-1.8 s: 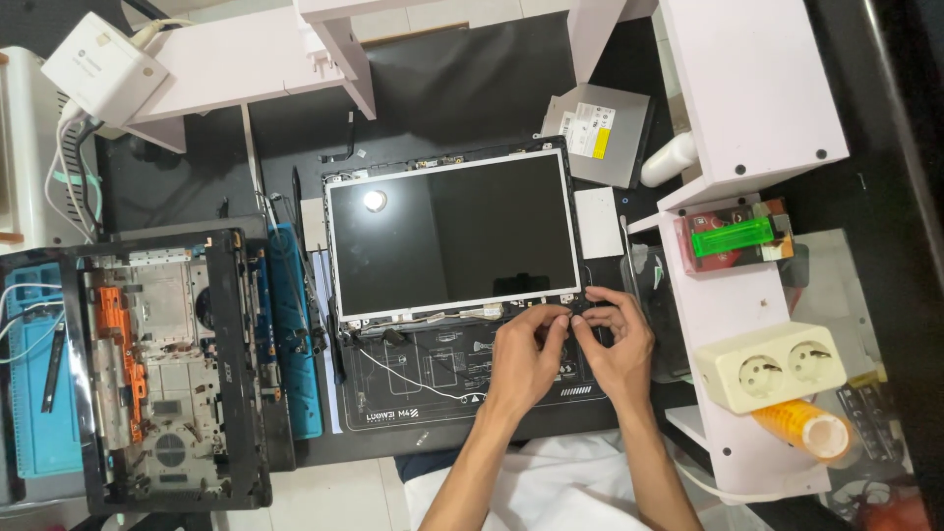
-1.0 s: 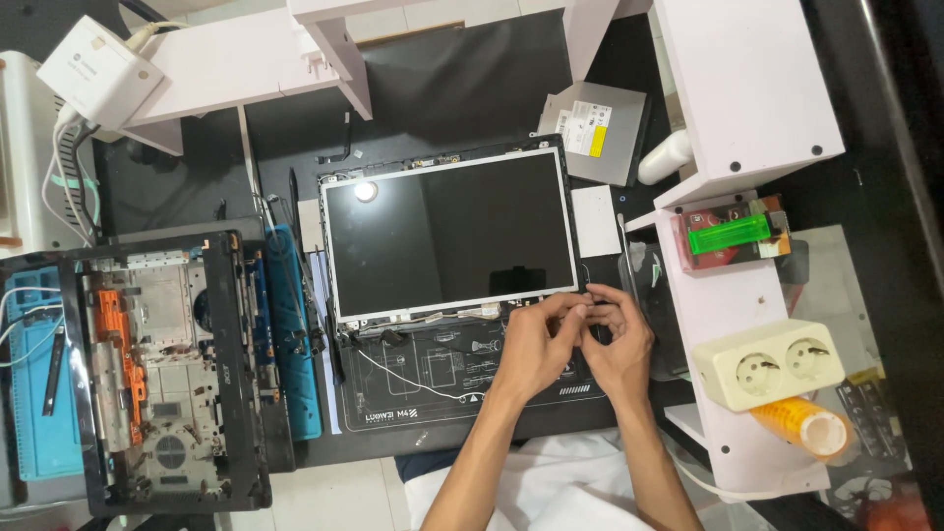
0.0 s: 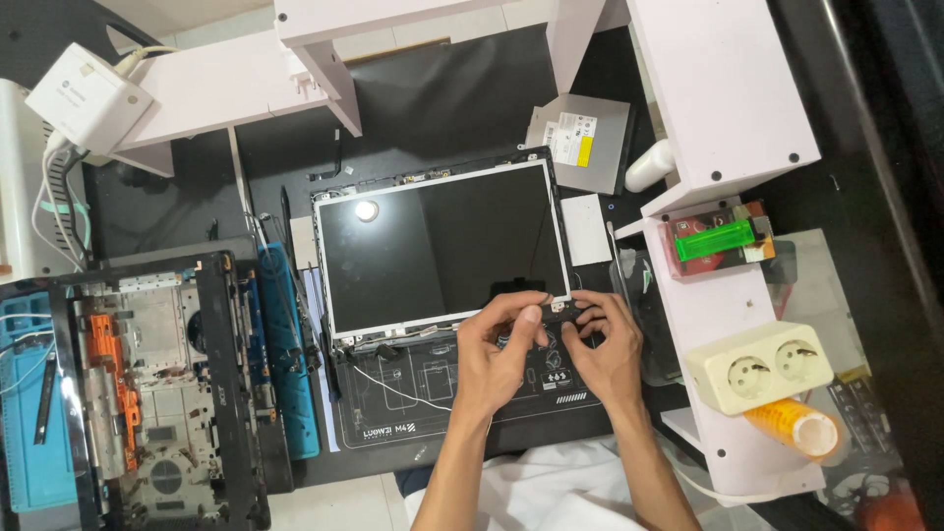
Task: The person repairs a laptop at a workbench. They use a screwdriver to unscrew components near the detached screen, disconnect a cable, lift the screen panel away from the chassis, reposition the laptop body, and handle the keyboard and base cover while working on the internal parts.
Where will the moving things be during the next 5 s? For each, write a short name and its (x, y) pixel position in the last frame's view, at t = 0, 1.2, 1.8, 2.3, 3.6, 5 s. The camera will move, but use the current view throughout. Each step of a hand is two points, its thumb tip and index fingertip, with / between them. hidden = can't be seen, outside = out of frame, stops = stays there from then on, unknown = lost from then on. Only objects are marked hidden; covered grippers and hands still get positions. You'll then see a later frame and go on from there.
thin black antenna wire: (571, 282) (556, 257) (521, 216) (490, 203) hidden hidden
left hand: (538, 312)/(545, 299) (520, 328)/(529, 319) (513, 320)/(521, 319) (486, 275)/(491, 266) (343, 363)/(341, 344) (352, 371)/(351, 361)
right hand: (567, 326)/(574, 295) (564, 188)/(552, 169) (524, 196)/(516, 175) (492, 233)/(488, 217) (381, 323)/(368, 300) (359, 321)/(374, 314)

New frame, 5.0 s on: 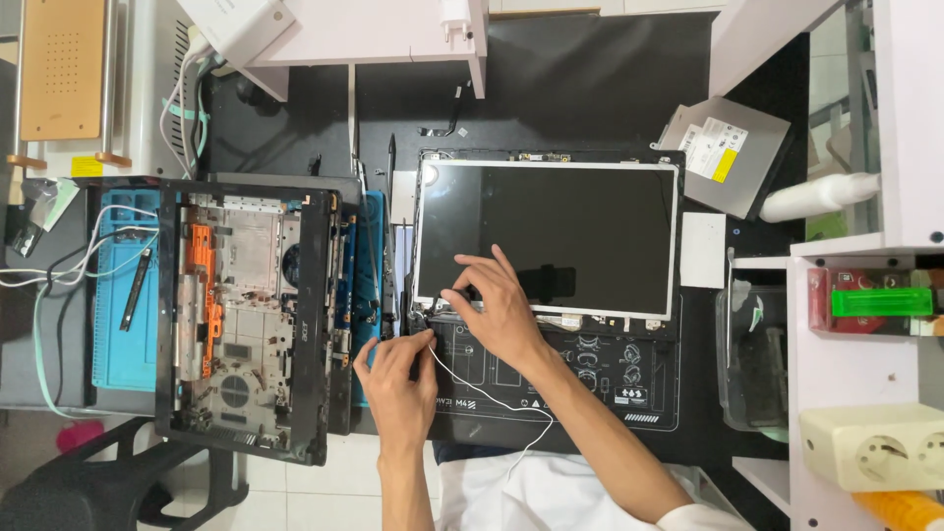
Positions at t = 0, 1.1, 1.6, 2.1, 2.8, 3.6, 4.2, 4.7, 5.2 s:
thin white antenna wire: (479, 389) (487, 380) (539, 450) (520, 398) (523, 401) (558, 416) (558, 416) (495, 394) (457, 384)
grey display cable with black end: hidden (498, 313) (504, 325) (500, 324) (501, 331) (559, 323) (508, 325) (464, 343) (464, 343)
left hand: (429, 346)/(431, 336) (428, 358)/(434, 334) (483, 339)/(484, 323) (482, 332)/(484, 323) (487, 350)/(485, 334) (563, 354)/(558, 319) (494, 330)/(500, 322) (436, 350)/(438, 337) (421, 312)/(418, 304)
right hand: (445, 298)/(461, 294) (541, 289)/(540, 302) (507, 394)/(508, 391) (567, 338)/(569, 311) (578, 344)/(579, 331) (594, 327)/(593, 322) (561, 332)/(565, 314) (451, 324)/(445, 296) (449, 326)/(441, 295)

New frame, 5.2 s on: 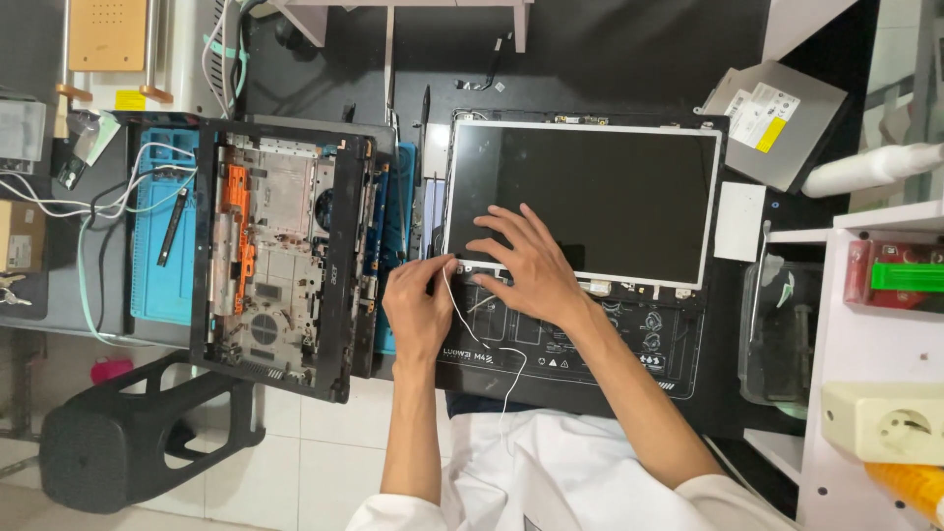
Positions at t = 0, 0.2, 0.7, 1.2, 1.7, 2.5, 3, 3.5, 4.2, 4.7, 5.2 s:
thin white antenna wire: (479, 339) (470, 329) (452, 315) (456, 287) (360, 307) (323, 127) (482, 198) (498, 328) (516, 374) stops
left hand: (449, 265)/(447, 257) (436, 248)/(433, 242) (425, 211)/(421, 203) (423, 208)/(421, 203) (391, 191)/(393, 188) outside (568, 121)/(562, 120) (478, 301)/(497, 296) (482, 213)/(458, 180) (455, 197)/(443, 185) (437, 201)/(432, 186)
right hand: (476, 281)/(470, 249) (476, 282)/(472, 250) (476, 281)/(468, 248) (473, 279)/(461, 243) (460, 244)/(452, 196) (462, 202)/(453, 162) (554, 181)/(554, 142) (637, 174)/(658, 130) (706, 211)/(735, 173) (707, 205)/(737, 166) (706, 206)/(738, 164)

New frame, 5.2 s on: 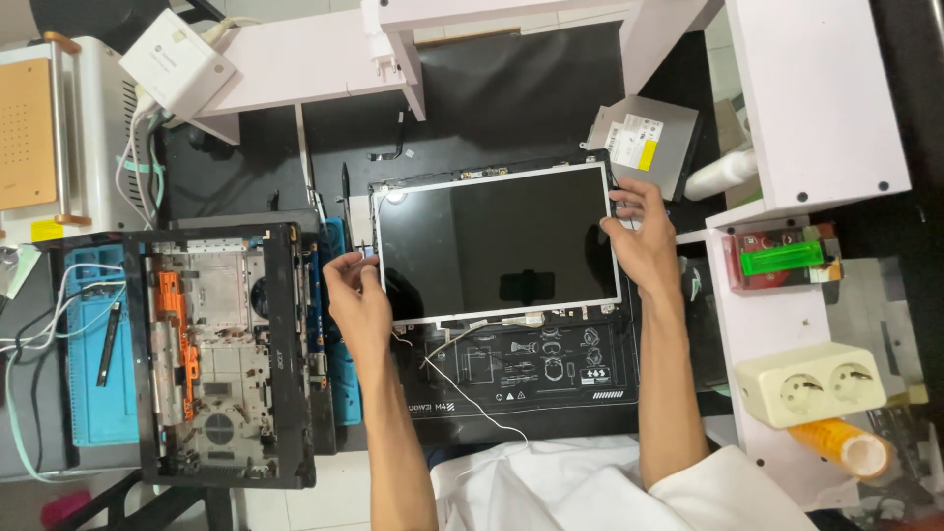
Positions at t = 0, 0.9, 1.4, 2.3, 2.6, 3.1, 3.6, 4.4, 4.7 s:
left hand: (366, 267)/(359, 255) (487, 200)/(469, 174) (479, 191)/(467, 178) (460, 188)/(447, 177) (463, 180)/(447, 175) (456, 177)/(449, 178) (462, 170)/(451, 173) (482, 166)/(459, 174) (478, 155)/(455, 165)
right hand: (606, 223)/(622, 183) (503, 284)/(503, 256) (500, 284)/(500, 258) (595, 293)/(622, 251) (596, 300)/(628, 250) (579, 322)/(612, 262) (576, 325)/(612, 263) (622, 255)/(623, 253) (652, 251)/(622, 248)

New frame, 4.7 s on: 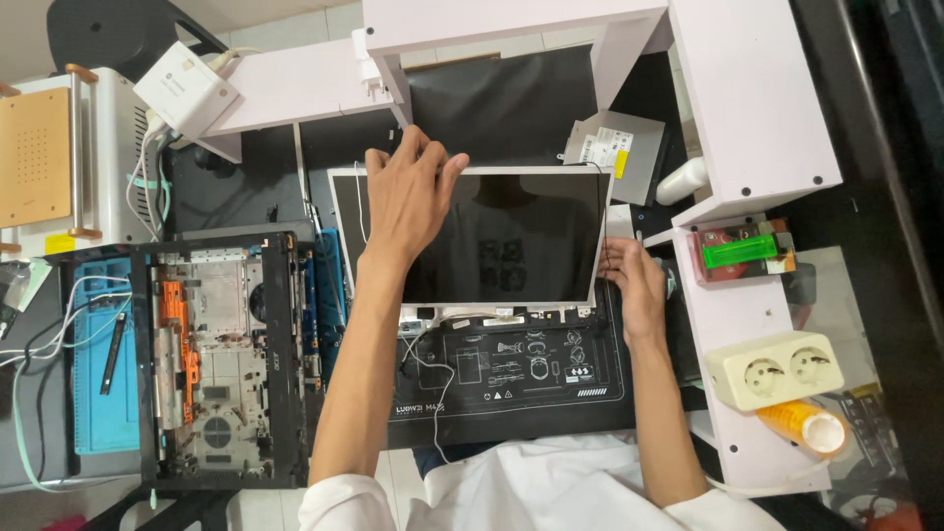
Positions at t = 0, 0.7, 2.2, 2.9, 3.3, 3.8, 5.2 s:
white-edged LCD screen panel: (472, 237) (479, 243) (499, 249) (530, 227) (525, 211) (516, 201) (538, 193)
thin white antenna wire: (428, 364) (428, 364) (428, 364) (428, 364) (428, 364) (428, 364) (401, 389)
grey display cable with black end: (431, 327) (431, 327) (431, 327) (450, 329) (485, 326) (456, 326) (433, 310)
left hand: (463, 157)/(443, 167) (473, 164)/(452, 175) (299, 259)/(295, 231) (433, 299)/(437, 291) (472, 337)/(475, 326) (446, 336)/(445, 327) (381, 368)/(382, 405)
right hand: (630, 245)/(603, 245) (607, 271)/(601, 269) (628, 272)/(618, 255) (652, 273)/(647, 250) (648, 267)/(635, 247) (645, 259)/(632, 237) (682, 276)/(685, 238)

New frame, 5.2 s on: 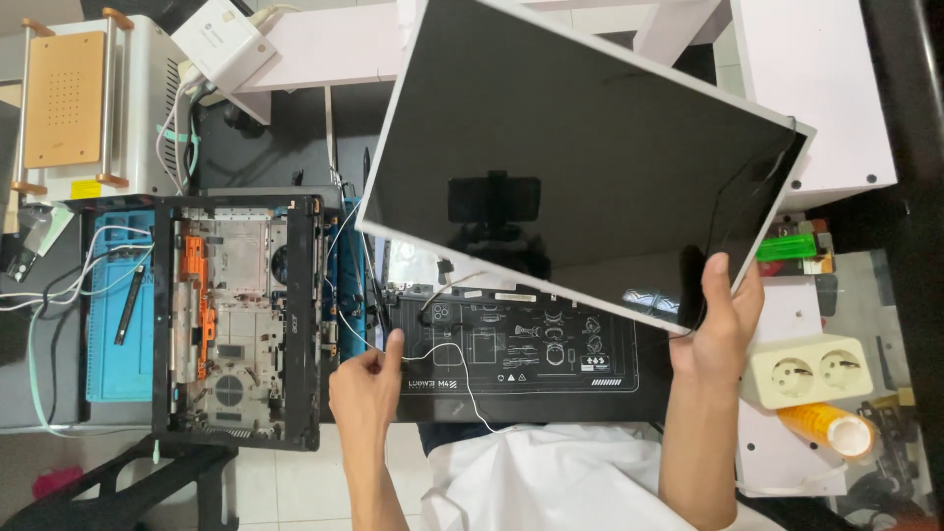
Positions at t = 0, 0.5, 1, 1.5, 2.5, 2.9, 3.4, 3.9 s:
white-edged LCD screen panel: (578, 162) (472, 285) (375, 263) (244, 315) (221, 301) (227, 299) (227, 283) (235, 284)
left hand: (395, 335)/(392, 373) (355, 324)/(363, 307) (278, 358)/(294, 337) (209, 445)/(218, 418) (235, 406)/(242, 427) (221, 423)/(205, 419) (228, 409)/(206, 406) (222, 423)/(189, 420)
right hand: (716, 257)/(719, 222) (615, 284)/(597, 269) (547, 347)/(543, 359) (331, 215)/(335, 192) (265, 204)/(266, 182) (272, 195)/(282, 175) (268, 176)/(294, 162) (522, 228)/(497, 204)

